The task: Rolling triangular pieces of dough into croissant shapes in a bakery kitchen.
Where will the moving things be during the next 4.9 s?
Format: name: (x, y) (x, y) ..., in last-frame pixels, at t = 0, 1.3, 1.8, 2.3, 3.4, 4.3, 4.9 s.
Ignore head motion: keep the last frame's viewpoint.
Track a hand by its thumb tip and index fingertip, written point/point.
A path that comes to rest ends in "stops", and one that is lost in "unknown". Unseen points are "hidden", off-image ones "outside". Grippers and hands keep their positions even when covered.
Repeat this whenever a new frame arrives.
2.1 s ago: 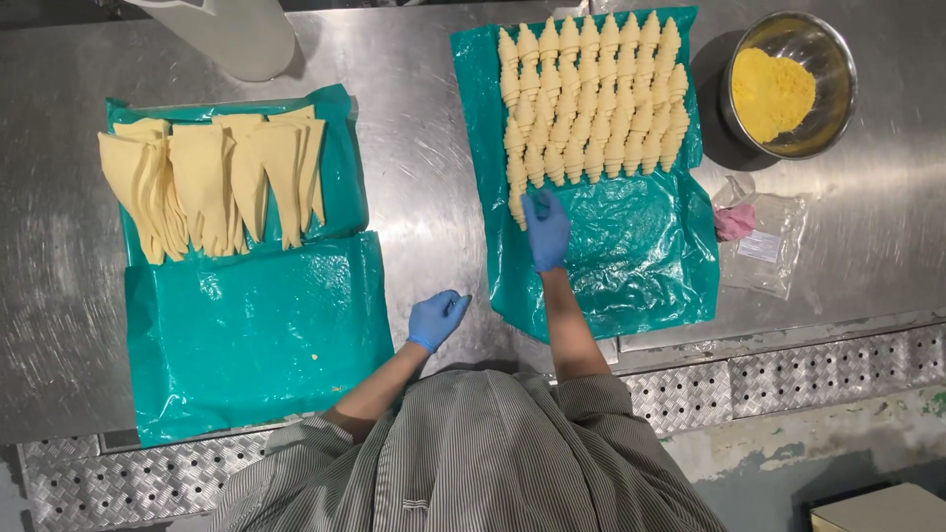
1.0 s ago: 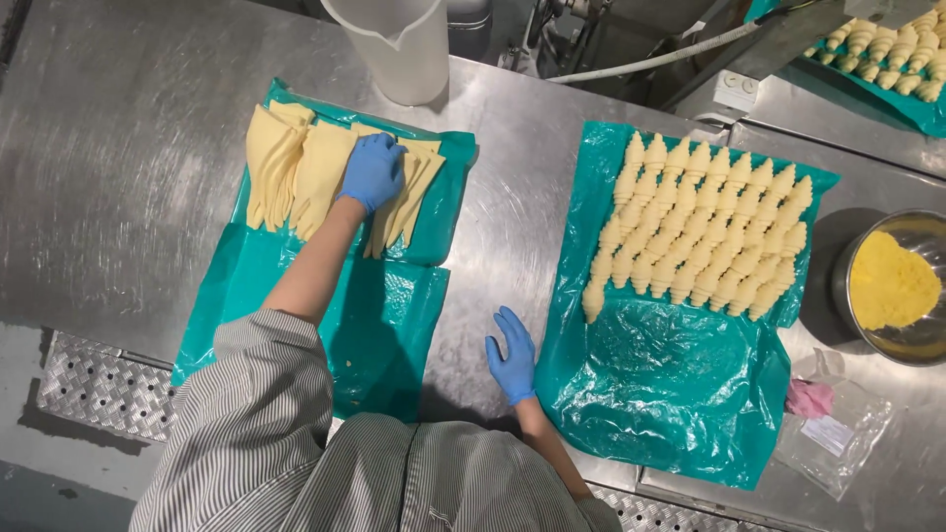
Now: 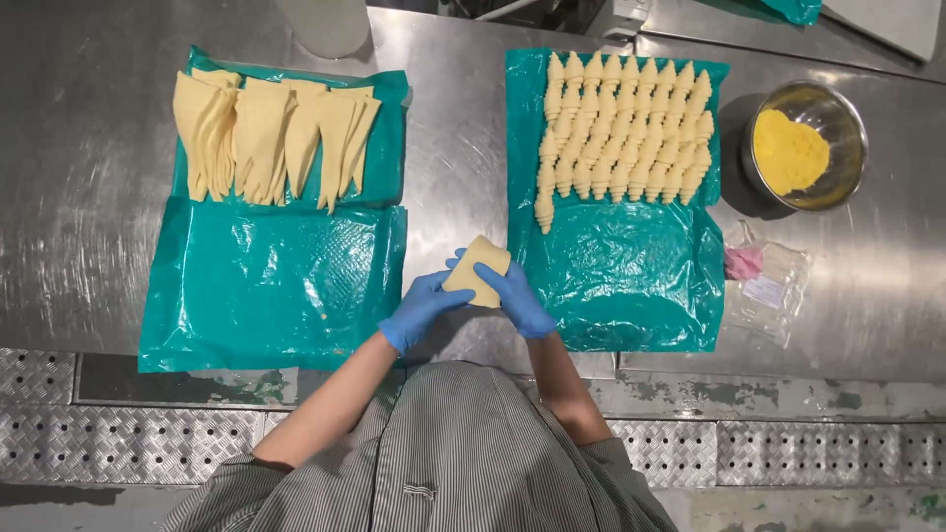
triangular croissant dough piece: (479, 270) (491, 307) (480, 308) (468, 282) (464, 275) (458, 263) (462, 260)
left hand: (466, 289)/(472, 280) (497, 328)/(495, 300) (483, 349)/(483, 346) (479, 347)/(479, 346) (477, 343)/(460, 348) (452, 329)/(451, 318) (458, 305)/(450, 298)
right hand: (484, 263)/(473, 245) (474, 313)/(474, 294) (473, 273)/(465, 270) (463, 196)/(456, 206) (462, 178)/(465, 172) (463, 324)/(465, 311) (463, 309)/(470, 303)

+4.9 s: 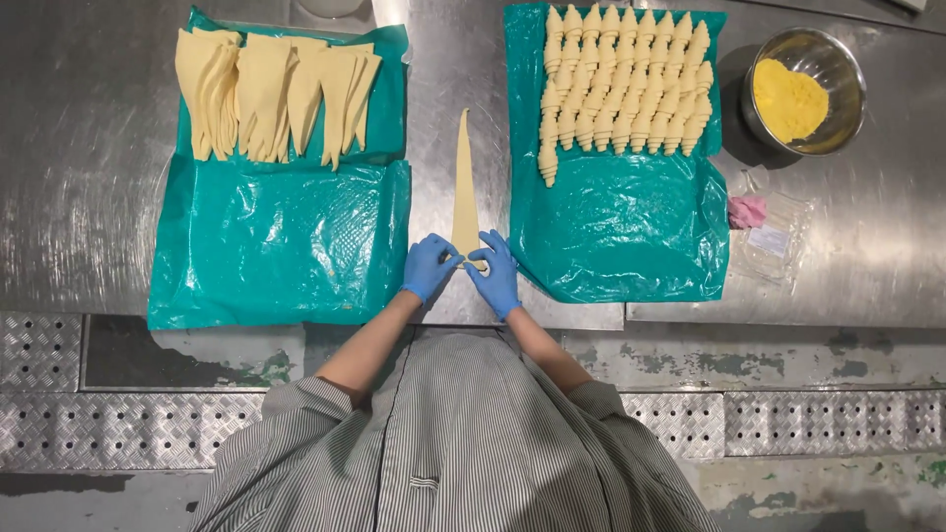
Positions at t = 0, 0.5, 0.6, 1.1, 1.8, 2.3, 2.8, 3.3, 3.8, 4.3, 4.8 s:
triangular croissant dough piece: (466, 210) (468, 207) (467, 208) (466, 204) (464, 203) (462, 209) (461, 212) (462, 192) (463, 214) (464, 205) (490, 220)
left hand: (461, 261)/(453, 254) (462, 298)/(466, 266) (464, 296)/(468, 263) (462, 294)/(467, 261) (457, 263)/(456, 251) (458, 263)/(455, 249) (454, 285)/(466, 259) (467, 243)/(456, 210) (465, 281)/(473, 258) (469, 246)/(470, 223) (488, 214)/(496, 208)
right hand: (467, 265)/(473, 258) (470, 283)/(473, 248) (466, 279)/(470, 243) (471, 284)/(470, 254) (473, 259)/(473, 250) (473, 268)/(474, 250) (462, 290)/(469, 252) (464, 247)/(466, 205) (483, 266)/(485, 242) (487, 258)/(488, 234) (501, 229)/(503, 201)

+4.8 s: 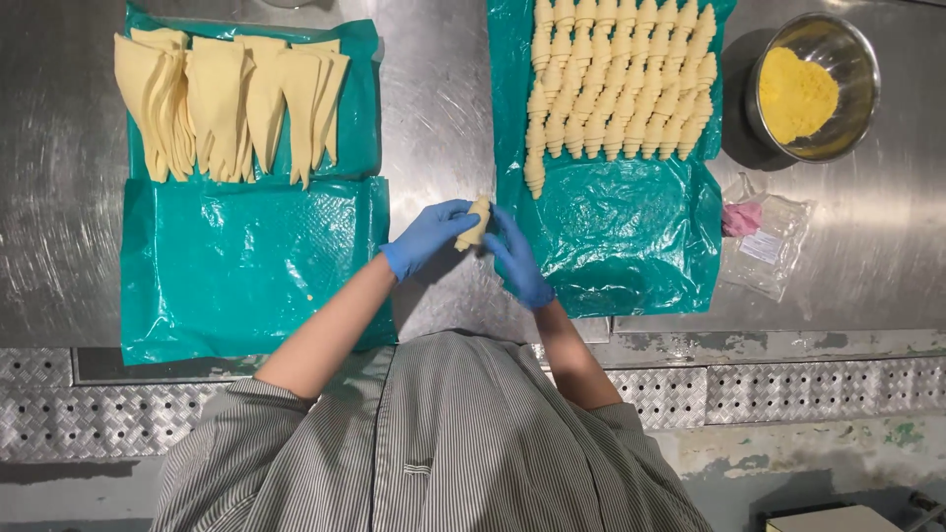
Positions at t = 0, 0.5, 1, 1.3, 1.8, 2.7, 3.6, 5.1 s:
triangular croissant dough piece: (475, 225) (531, 268) (600, 308) (609, 317) (616, 320) (620, 312) (628, 309) (581, 273)
left hand: (472, 220)/(481, 212) (519, 252)/(521, 226) (568, 273)/(580, 245) (573, 278)/(582, 247) (580, 285)/(591, 249) (584, 273)/(595, 243) (587, 277)/(596, 243) (535, 238)/(549, 236)
right hand: (485, 236)/(487, 205) (545, 264)/(549, 264) (585, 284)/(589, 278) (591, 284)/(599, 274) (590, 280)/(611, 262) (619, 281)/(638, 265) (611, 276)/(629, 263) (556, 274)/(546, 237)

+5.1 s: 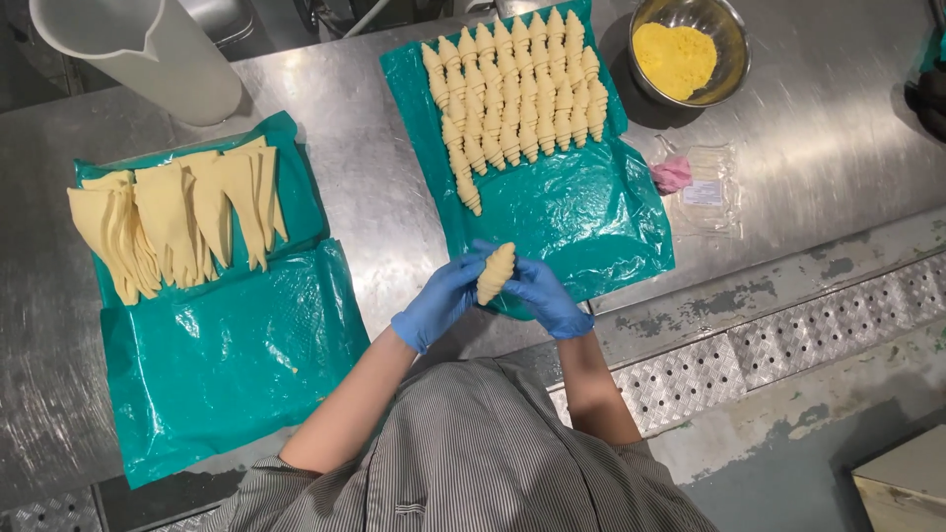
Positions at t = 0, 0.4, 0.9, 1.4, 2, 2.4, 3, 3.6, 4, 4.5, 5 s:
triangular croissant dough piece: (497, 272) (494, 194) (470, 207) stops
triangular croissant dough piece: (239, 194) (239, 194) (239, 194) (239, 194) (214, 209) (207, 215) (317, 248) (470, 325) (450, 328) (431, 335) (463, 329)
left hand: (475, 261)/(490, 255) (441, 308)/(441, 321) (442, 315)/(434, 325) (238, 204)/(231, 178) (234, 198)/(228, 184) (225, 194)/(218, 189) (293, 235)/(289, 228) (427, 334)/(456, 331) (440, 346)/(451, 341) (432, 350)/(442, 327) (462, 348)/(468, 333)
right hand: (502, 286)/(485, 257) (489, 205)/(500, 194) (504, 207)/(517, 193) (408, 323)/(401, 298) (413, 312)/(407, 286) (411, 317)/(402, 294) (355, 324)/(341, 320) (453, 320)/(448, 303) (439, 333)/(431, 317) (423, 344)/(407, 324) (448, 335)/(446, 320)

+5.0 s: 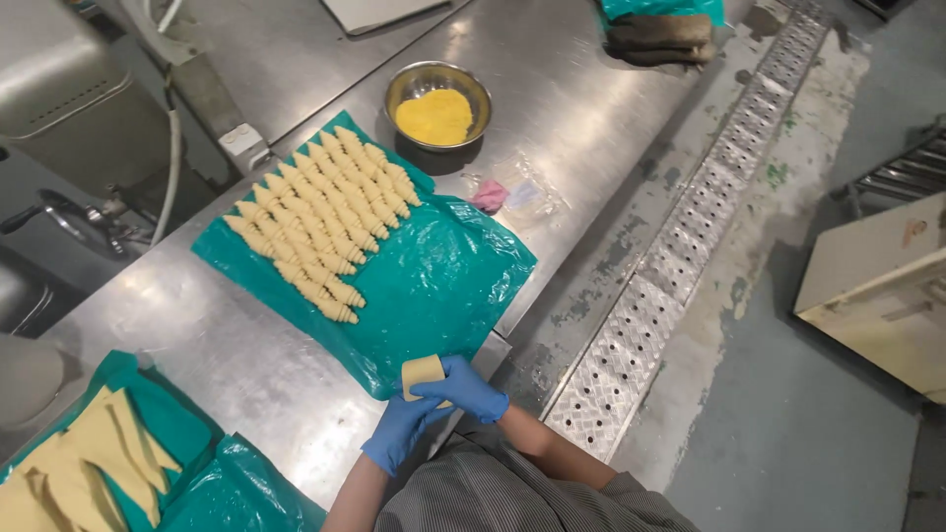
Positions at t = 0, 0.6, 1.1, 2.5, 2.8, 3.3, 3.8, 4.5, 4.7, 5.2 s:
triangular croissant dough piece: (424, 378) (395, 405) (358, 425) (365, 413) (363, 411) (348, 418) (338, 401) (330, 388) stops
left hand: (438, 394)/(439, 378) (420, 418)/(417, 402) (390, 433)/(393, 421) (422, 447)/(427, 445) (421, 448)/(428, 447) (408, 442)/(414, 455) (389, 460)/(380, 472) (372, 423)/(367, 425) (370, 432)/(365, 433) (369, 440)/(361, 434)
right hand: (418, 391)/(411, 379) (395, 428)/(384, 412) (335, 423)/(334, 422) (286, 346)/(288, 356) (282, 339)/(286, 350) (264, 350)/(253, 337) (374, 409)/(360, 391) (375, 423)/(373, 412) (387, 419)/(383, 410) (395, 421)/(375, 410)

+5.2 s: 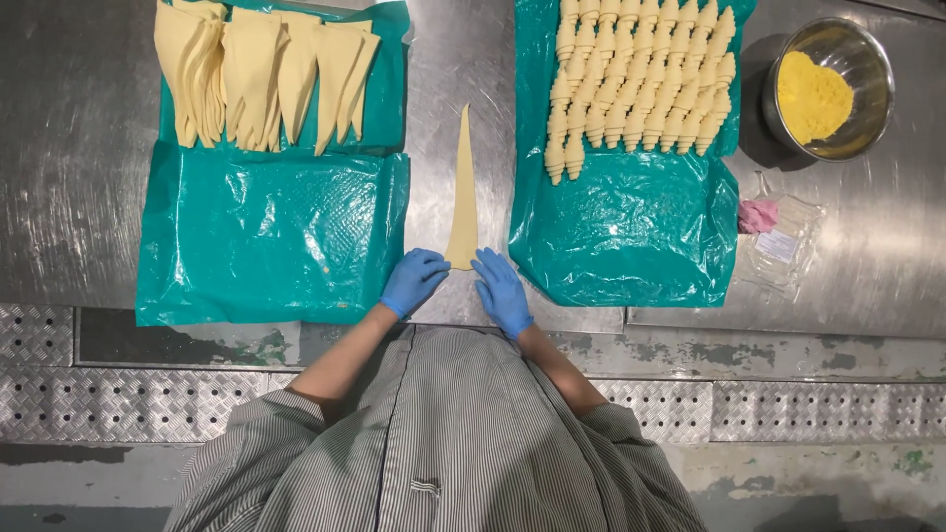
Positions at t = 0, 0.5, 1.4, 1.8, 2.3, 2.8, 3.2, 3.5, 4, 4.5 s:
triangular croissant dough piece: (464, 211) (465, 206) (461, 203) (464, 208) (463, 197) (460, 207) (461, 207) (459, 205) (462, 192) (518, 242)
left hand: (449, 275)/(448, 264) (450, 283)/(461, 267) (461, 286)/(464, 254) (454, 279)/(459, 250) (461, 252)/(455, 219) (462, 255)/(470, 240) (463, 251)/(468, 236) (467, 260)/(469, 243) (474, 226)/(470, 221) (507, 237)/(521, 222)
right hand: (477, 283)/(473, 260) (468, 298)/(465, 266) (467, 269)/(464, 235) (466, 279)/(471, 244) (467, 243)/(470, 209) (507, 243)/(516, 211) (482, 259)/(476, 236) (473, 253)/(465, 227) (516, 234)/(520, 208) (529, 253)/(516, 238)

